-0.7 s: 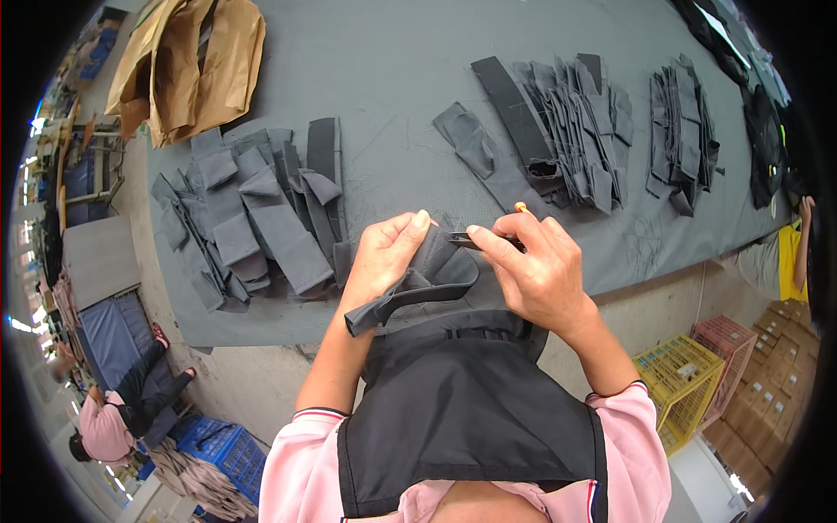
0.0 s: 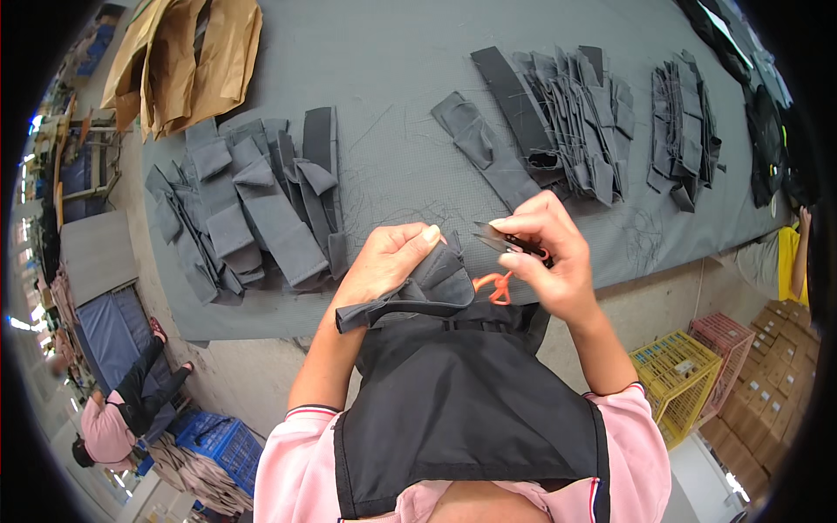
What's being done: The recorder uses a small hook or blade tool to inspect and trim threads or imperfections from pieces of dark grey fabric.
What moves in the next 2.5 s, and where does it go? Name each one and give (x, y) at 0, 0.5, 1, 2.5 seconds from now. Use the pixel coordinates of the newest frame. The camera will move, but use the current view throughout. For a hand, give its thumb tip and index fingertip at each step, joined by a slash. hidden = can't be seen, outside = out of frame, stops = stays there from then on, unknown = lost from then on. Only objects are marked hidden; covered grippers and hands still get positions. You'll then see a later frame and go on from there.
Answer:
dark grey fabric strip: (418, 289) (421, 289) (421, 289) (417, 310)
black thread snips with orange loop: (510, 243) (479, 260) (485, 260) (478, 287)
left hand: (436, 227)/(447, 253) (437, 229)/(448, 251) (435, 229)/(447, 252) (454, 253)/(465, 277)
right hand: (505, 261)/(499, 230) (490, 268)/(479, 247) (485, 267)/(483, 248) (473, 304)/(463, 284)

